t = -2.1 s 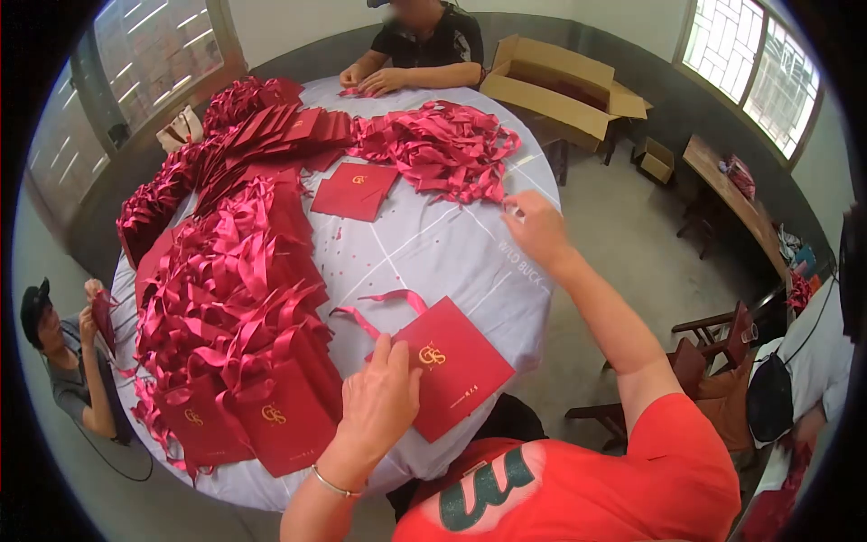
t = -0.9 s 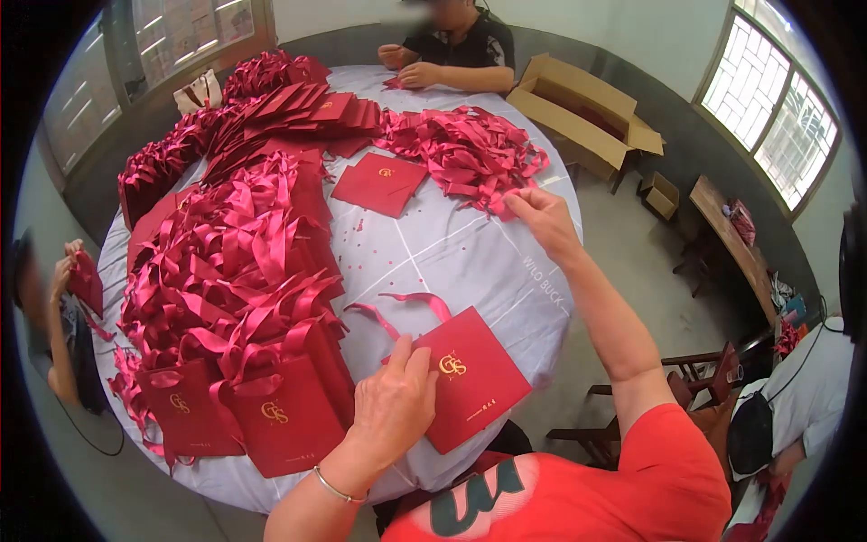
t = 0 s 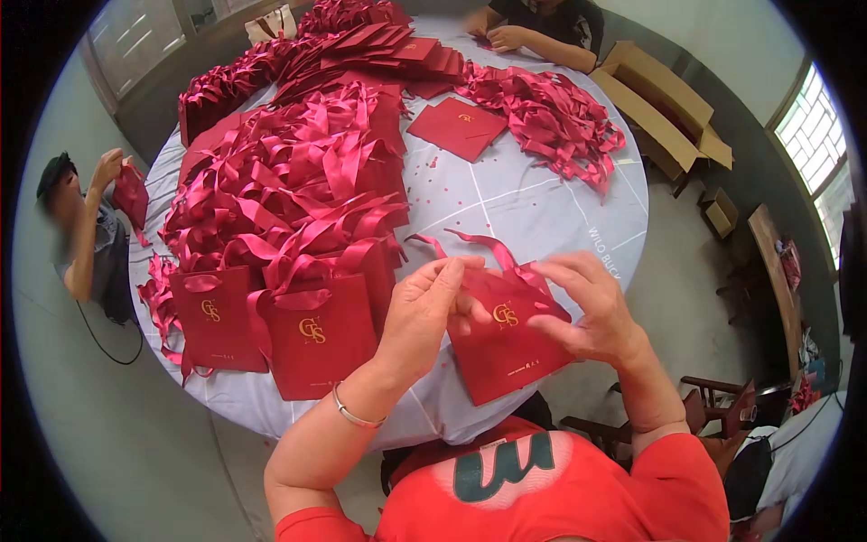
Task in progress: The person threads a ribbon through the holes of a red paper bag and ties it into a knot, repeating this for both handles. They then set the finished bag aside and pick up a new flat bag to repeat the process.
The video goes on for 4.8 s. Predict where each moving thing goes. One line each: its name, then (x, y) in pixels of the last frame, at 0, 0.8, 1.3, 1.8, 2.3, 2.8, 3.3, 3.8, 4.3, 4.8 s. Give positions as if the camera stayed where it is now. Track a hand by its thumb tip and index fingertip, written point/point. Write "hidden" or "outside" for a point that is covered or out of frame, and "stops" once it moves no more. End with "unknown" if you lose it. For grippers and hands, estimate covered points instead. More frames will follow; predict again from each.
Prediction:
red paper bag with gold logo: (507, 333) (524, 327) (512, 326) (515, 331) (515, 338) (517, 342) (515, 345) (514, 350) (512, 359) (522, 364)
pink satin ribbon: (504, 289) (650, 301) (604, 307) (604, 306) (605, 306) (605, 305) (561, 298) (518, 291) (567, 311) (570, 329)
left hand: (451, 260)/(474, 260) (496, 310)/(490, 292) (505, 284)/(503, 285) (510, 286)/(514, 286) (512, 294)/(516, 293) (512, 295)/(516, 294) (513, 294)/(515, 296) (511, 298)/(510, 297) (529, 312)/(513, 303) (543, 329)/(530, 309)
right hand: (539, 313)/(535, 280) (590, 282)/(598, 275) (528, 312)/(539, 303) (540, 298)/(545, 286) (541, 298)/(545, 288) (540, 301)/(540, 293) (537, 302)/(541, 294) (525, 297)/(531, 291) (539, 291)/(540, 296) (533, 318)/(550, 319)

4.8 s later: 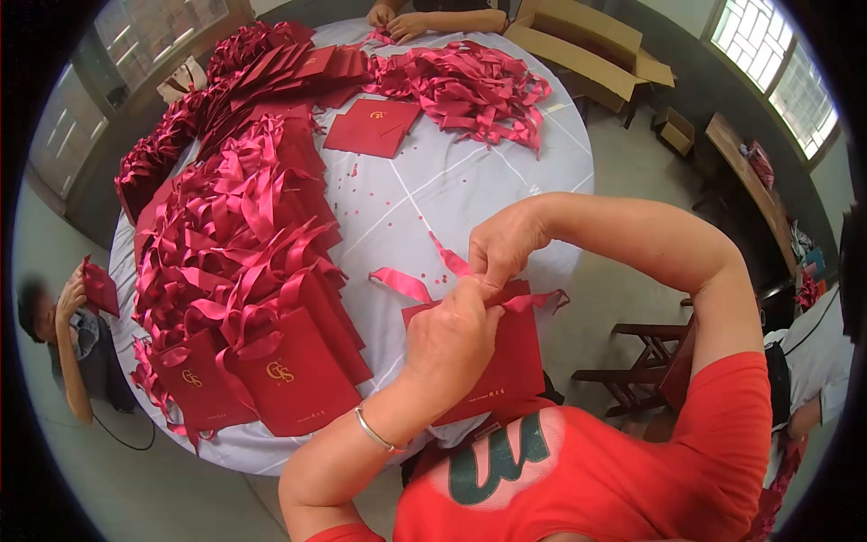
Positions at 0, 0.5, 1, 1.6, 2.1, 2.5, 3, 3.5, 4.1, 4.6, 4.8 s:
red paper bag with gold logo: (481, 352) (488, 363) (485, 363) (485, 364) (485, 366) (486, 365) (480, 366) (475, 370) stops
pink satin ribbon: (527, 301) (522, 312) (519, 314) (525, 306) (553, 332) (502, 369) (515, 336) (510, 324) (491, 320) (487, 312) (447, 354)
left hand: (495, 310)/(474, 294) (493, 312)/(477, 306) (489, 312)/(480, 305) (489, 312)/(484, 310) (489, 310)/(476, 309) (490, 310)/(477, 309) (487, 309)/(477, 304) (434, 327)/(446, 323) (412, 343)/(430, 337) (420, 343)/(433, 347) (421, 343)/(433, 348)
right hand: (485, 300)/(503, 296) (443, 221)/(450, 222) (456, 205)/(460, 212) (533, 313)/(530, 288) (582, 339)/(563, 322) (560, 319)/(557, 308) (483, 425)/(478, 413) (479, 393)/(478, 382) (474, 371)/(471, 361) (467, 364)/(467, 352) (457, 353)/(453, 346)

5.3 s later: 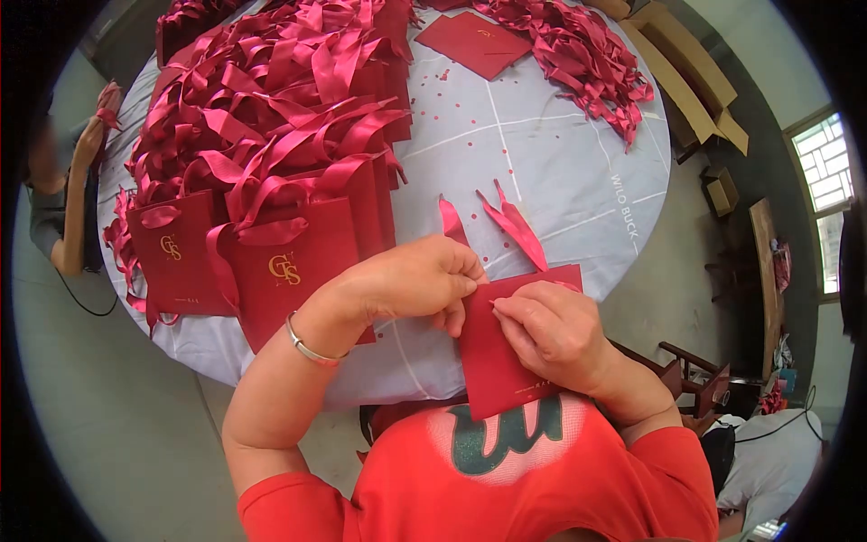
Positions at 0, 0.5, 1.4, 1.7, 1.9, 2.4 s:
red paper bag with gold logo: (519, 341) (521, 345) (522, 342) (525, 347) (533, 348) (538, 351)
pink satin ribbon: (564, 286) (498, 301) (527, 305) (535, 306) (541, 307) (547, 318)
left hand: (470, 285)/(478, 300) (473, 286)/(480, 297) (463, 291)/(477, 299) (483, 302)/(490, 304) (491, 306)/(494, 302) (486, 314)/(480, 305)
right hand: (505, 312)/(506, 303) (509, 309)/(513, 306) (495, 299)/(506, 291) (501, 313)/(514, 294) (508, 287)/(497, 274) (510, 309)/(483, 295)

